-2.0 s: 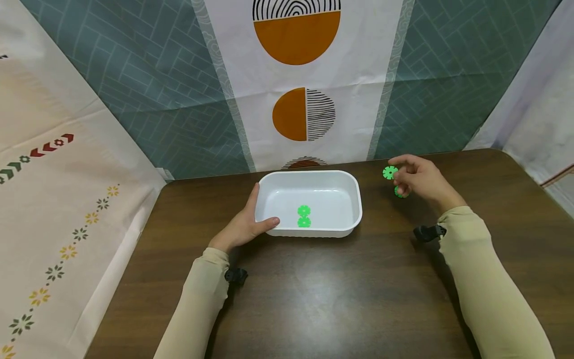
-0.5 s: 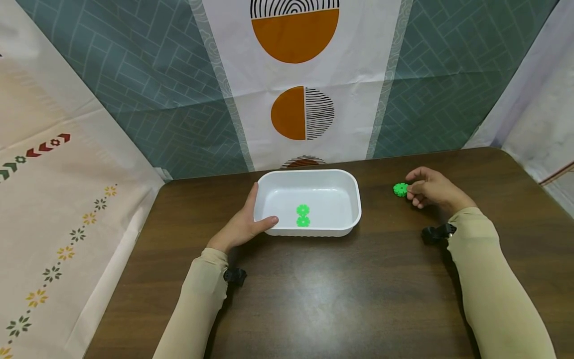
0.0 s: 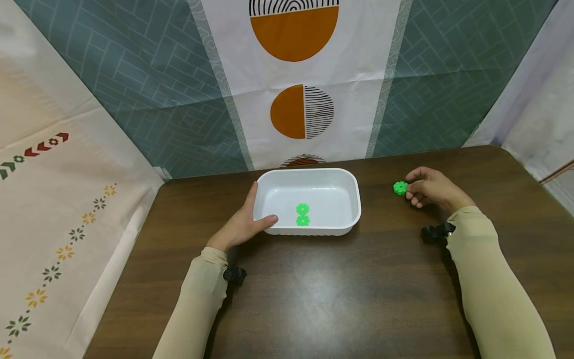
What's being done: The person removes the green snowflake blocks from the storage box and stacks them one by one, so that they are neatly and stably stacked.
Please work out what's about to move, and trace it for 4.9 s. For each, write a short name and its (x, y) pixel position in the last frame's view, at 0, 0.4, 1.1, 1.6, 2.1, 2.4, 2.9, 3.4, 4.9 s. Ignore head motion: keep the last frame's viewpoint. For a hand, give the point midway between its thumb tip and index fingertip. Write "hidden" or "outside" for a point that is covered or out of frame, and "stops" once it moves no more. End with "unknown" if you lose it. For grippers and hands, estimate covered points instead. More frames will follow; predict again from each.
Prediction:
green snowflake block: (302, 208) (302, 208) (302, 208) (302, 208) (302, 208) (302, 208) (302, 208) (301, 205) (377, 145)
right hand: (404, 184) (404, 185) (397, 174) (338, 161) (297, 170) (296, 201) (300, 213) (299, 208) (381, 144)

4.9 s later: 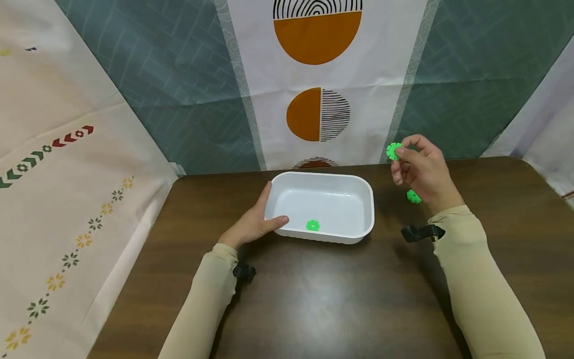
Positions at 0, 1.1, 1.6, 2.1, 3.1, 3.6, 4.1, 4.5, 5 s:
green snowflake block: (394, 151) (427, 182) (425, 188) (416, 192) stops
right hand: (399, 150) (427, 179) (427, 187) (419, 190) (416, 190) (416, 190) (416, 189) (419, 185) (382, 175)

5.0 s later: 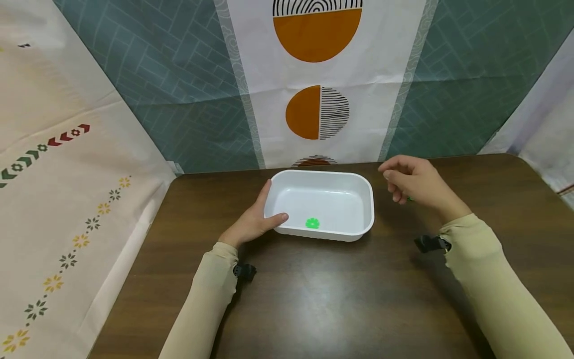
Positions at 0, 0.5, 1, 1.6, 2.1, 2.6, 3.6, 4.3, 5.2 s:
green snowflake block: (313, 223) (313, 223) (313, 223) (313, 223) (309, 219) (309, 212) (311, 207) (312, 205) (314, 165)
right hand: (381, 173) (330, 171) (311, 172) (304, 209) (301, 205) (303, 208) (310, 207) (309, 208) (312, 162)

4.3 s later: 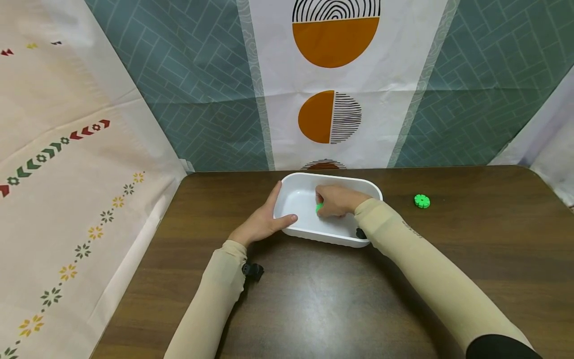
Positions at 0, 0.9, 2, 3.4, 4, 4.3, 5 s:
green snowflake block: (320, 207) (325, 168) (391, 169) (424, 197) stops
right hand: (318, 211) (323, 165) (391, 168) (425, 193) stops

